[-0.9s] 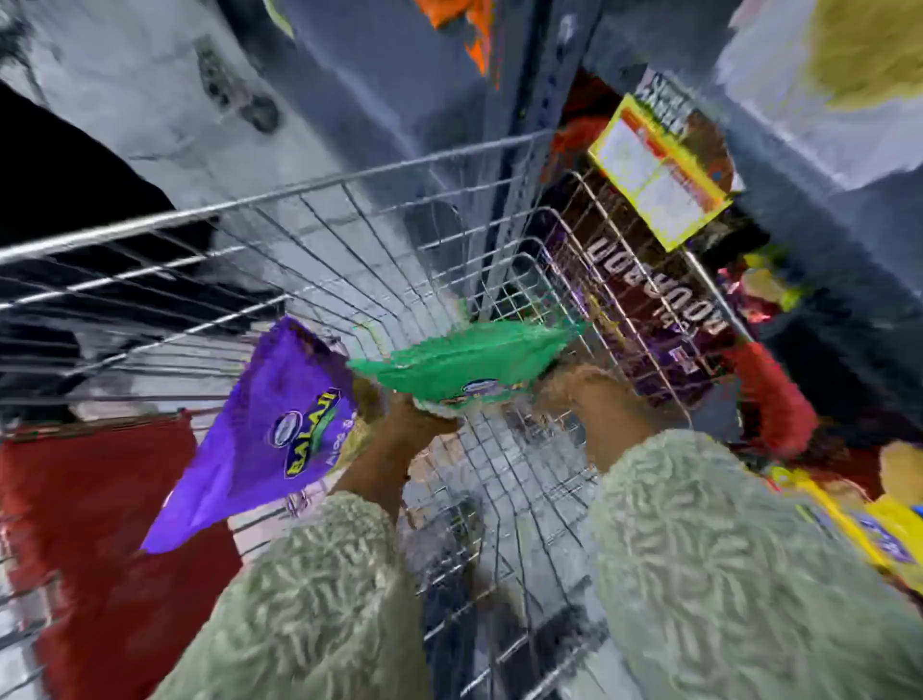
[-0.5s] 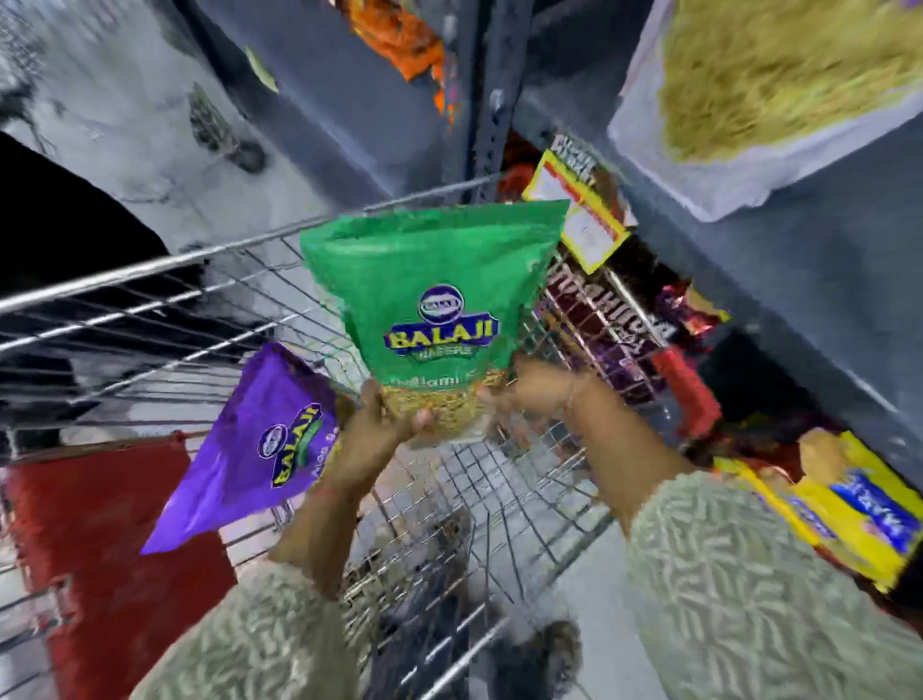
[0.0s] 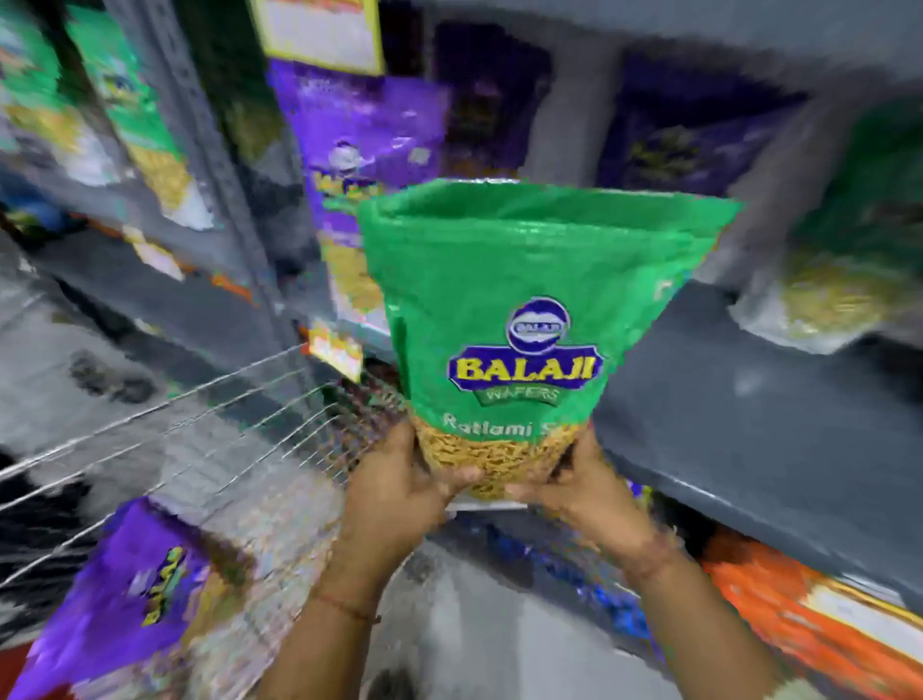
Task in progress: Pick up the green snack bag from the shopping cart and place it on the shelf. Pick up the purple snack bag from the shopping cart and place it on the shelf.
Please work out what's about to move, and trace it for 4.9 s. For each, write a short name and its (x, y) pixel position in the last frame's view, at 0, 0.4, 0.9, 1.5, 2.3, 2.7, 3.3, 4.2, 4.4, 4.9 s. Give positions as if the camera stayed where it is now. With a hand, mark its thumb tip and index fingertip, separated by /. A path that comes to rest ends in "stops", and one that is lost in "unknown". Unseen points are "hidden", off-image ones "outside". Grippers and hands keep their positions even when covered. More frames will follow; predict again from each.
green Balaji Ratlami Sev bag: (519, 346) outside outside outside hidden hidden hidden outside stops
purple Balaji Aloo Sev bag: (137, 595) (137, 595) (137, 595) (137, 595) (137, 595) (158, 603) (169, 429) (614, 233) (618, 235) (607, 248)
left hand: (478, 471)/(447, 438) (784, 432)/(752, 383) (815, 435)/(792, 377) (802, 440)/(760, 388) (246, 606)/(236, 622) (220, 623)/(206, 617) (228, 504)/(218, 497) (560, 352)/(557, 277) (562, 347)/(559, 276) (548, 367)/(536, 333)
right hand: (503, 500)/(530, 426) (798, 465)/(868, 416) (814, 455)/(868, 420) (819, 470)/(883, 432) (246, 536)/(247, 462) (242, 556)/(211, 524) (271, 480)/(278, 439) (580, 355)/(637, 313) (576, 358)/(635, 317) (573, 376)/(604, 359)

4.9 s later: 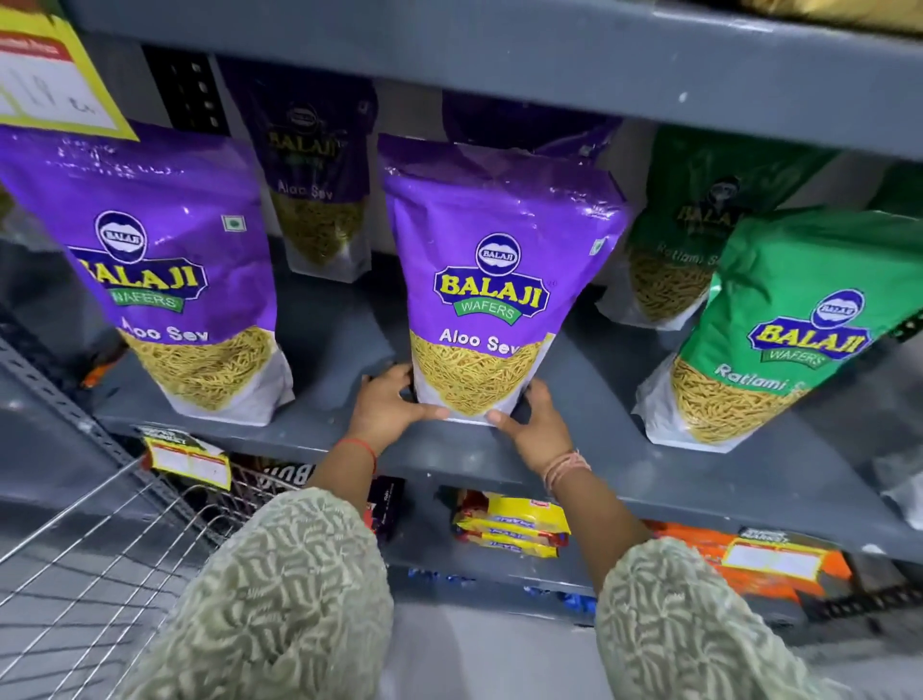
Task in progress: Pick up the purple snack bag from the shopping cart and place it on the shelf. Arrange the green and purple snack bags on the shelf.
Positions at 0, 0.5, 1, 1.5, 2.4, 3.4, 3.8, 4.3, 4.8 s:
green Balaji Ratlami Sev bag: (790, 332) (790, 332) (790, 332) (790, 332) (793, 366) (870, 388) (870, 388) (870, 388) (812, 373)
purple Balaji Aloo Sev bag: (490, 284) (483, 313) (485, 315) (476, 317) stops
left hand: (458, 415)/(435, 375) (444, 444)/(426, 403) (439, 439)/(418, 390) (496, 491)/(466, 482) (664, 462)/(633, 413) (746, 515)/(698, 492) outside/(888, 446) (851, 542)/(791, 520) (701, 481)/(633, 429)
right hand: (484, 414)/(508, 385) (482, 441)/(506, 414) (488, 441)/(510, 410) (676, 485)/(735, 456) (746, 482)/(766, 447) (863, 555)/(922, 518) outside outside (728, 483)/(761, 440)

